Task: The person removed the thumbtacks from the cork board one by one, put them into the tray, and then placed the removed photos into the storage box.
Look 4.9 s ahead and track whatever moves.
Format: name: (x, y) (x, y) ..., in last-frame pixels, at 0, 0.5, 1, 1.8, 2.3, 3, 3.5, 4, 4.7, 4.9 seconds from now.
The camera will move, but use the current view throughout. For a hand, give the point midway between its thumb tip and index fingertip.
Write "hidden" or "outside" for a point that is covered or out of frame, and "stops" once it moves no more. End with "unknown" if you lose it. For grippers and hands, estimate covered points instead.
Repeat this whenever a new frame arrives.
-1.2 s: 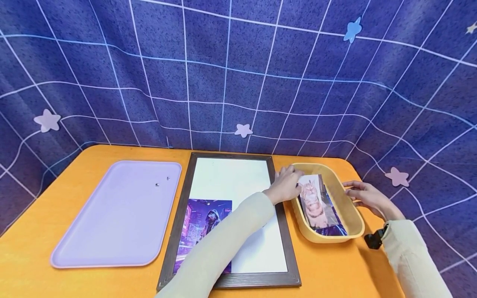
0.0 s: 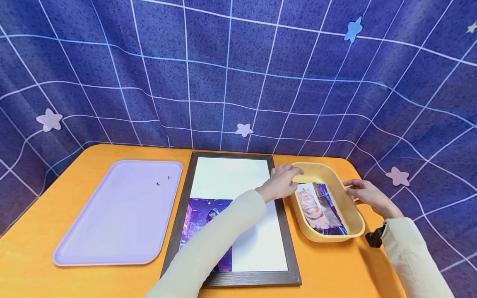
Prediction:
left hand: (295, 179) (281, 173) (261, 176) (227, 185) (213, 195) (206, 203) stops
right hand: (338, 188) (341, 187) (337, 180) (303, 182) (277, 191) (247, 208) (232, 222) (224, 232) (218, 238) (219, 238)

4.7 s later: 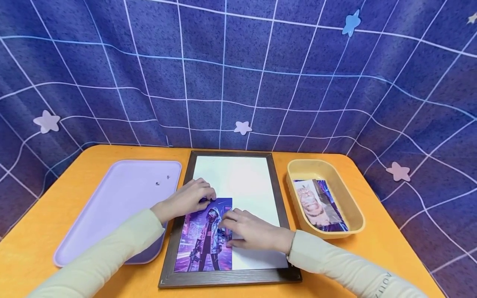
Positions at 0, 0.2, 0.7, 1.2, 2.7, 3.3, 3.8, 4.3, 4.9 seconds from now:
small metal thumbtack: (209, 199) (209, 200) (209, 199) (209, 200) (209, 200) (210, 198) (206, 196) (192, 193) (170, 187)
left hand: (207, 202) (207, 202) (206, 203) (206, 203) (206, 203) (207, 200) (203, 198) (189, 193) (166, 187)

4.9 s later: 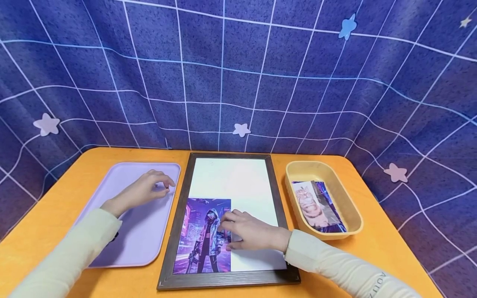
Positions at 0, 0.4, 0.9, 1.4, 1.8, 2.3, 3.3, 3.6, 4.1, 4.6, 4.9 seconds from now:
small metal thumbtack: (169, 189) (157, 189) (153, 191) (153, 191) hidden hidden (152, 193) stops
left hand: (165, 189) (155, 189) (151, 192) (151, 191) (157, 186) (175, 189) (200, 199) stops

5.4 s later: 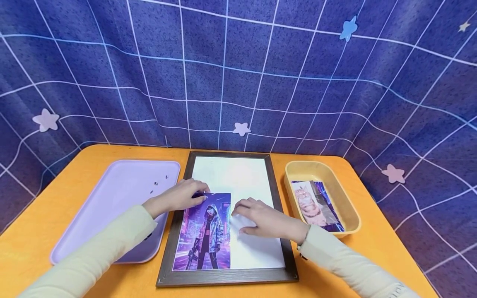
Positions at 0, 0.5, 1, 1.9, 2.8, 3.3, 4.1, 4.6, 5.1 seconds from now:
purple cyberpunk character photo: (204, 230) (204, 229) (204, 226) (205, 222) (205, 221) (205, 221) (210, 206) (222, 193) (240, 184)
left hand: (203, 197) (203, 195) (202, 190) (202, 187) (200, 184) (201, 183) (207, 170) (218, 158) (234, 150)
right hand: (231, 224) (253, 207) (279, 192) (322, 179) (338, 185) stops

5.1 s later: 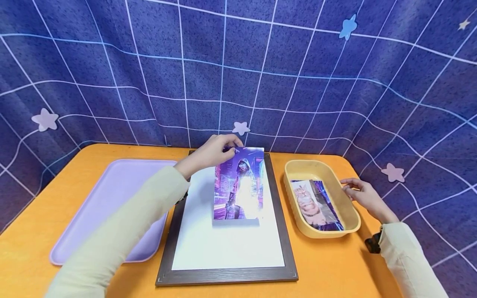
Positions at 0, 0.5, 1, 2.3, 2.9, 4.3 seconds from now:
purple cyberpunk character photo: (239, 184) (263, 179) (286, 181) (308, 195) (309, 198) (315, 203)
left hand: (233, 149) (255, 145) (275, 146) (290, 160) (292, 169) (278, 177)

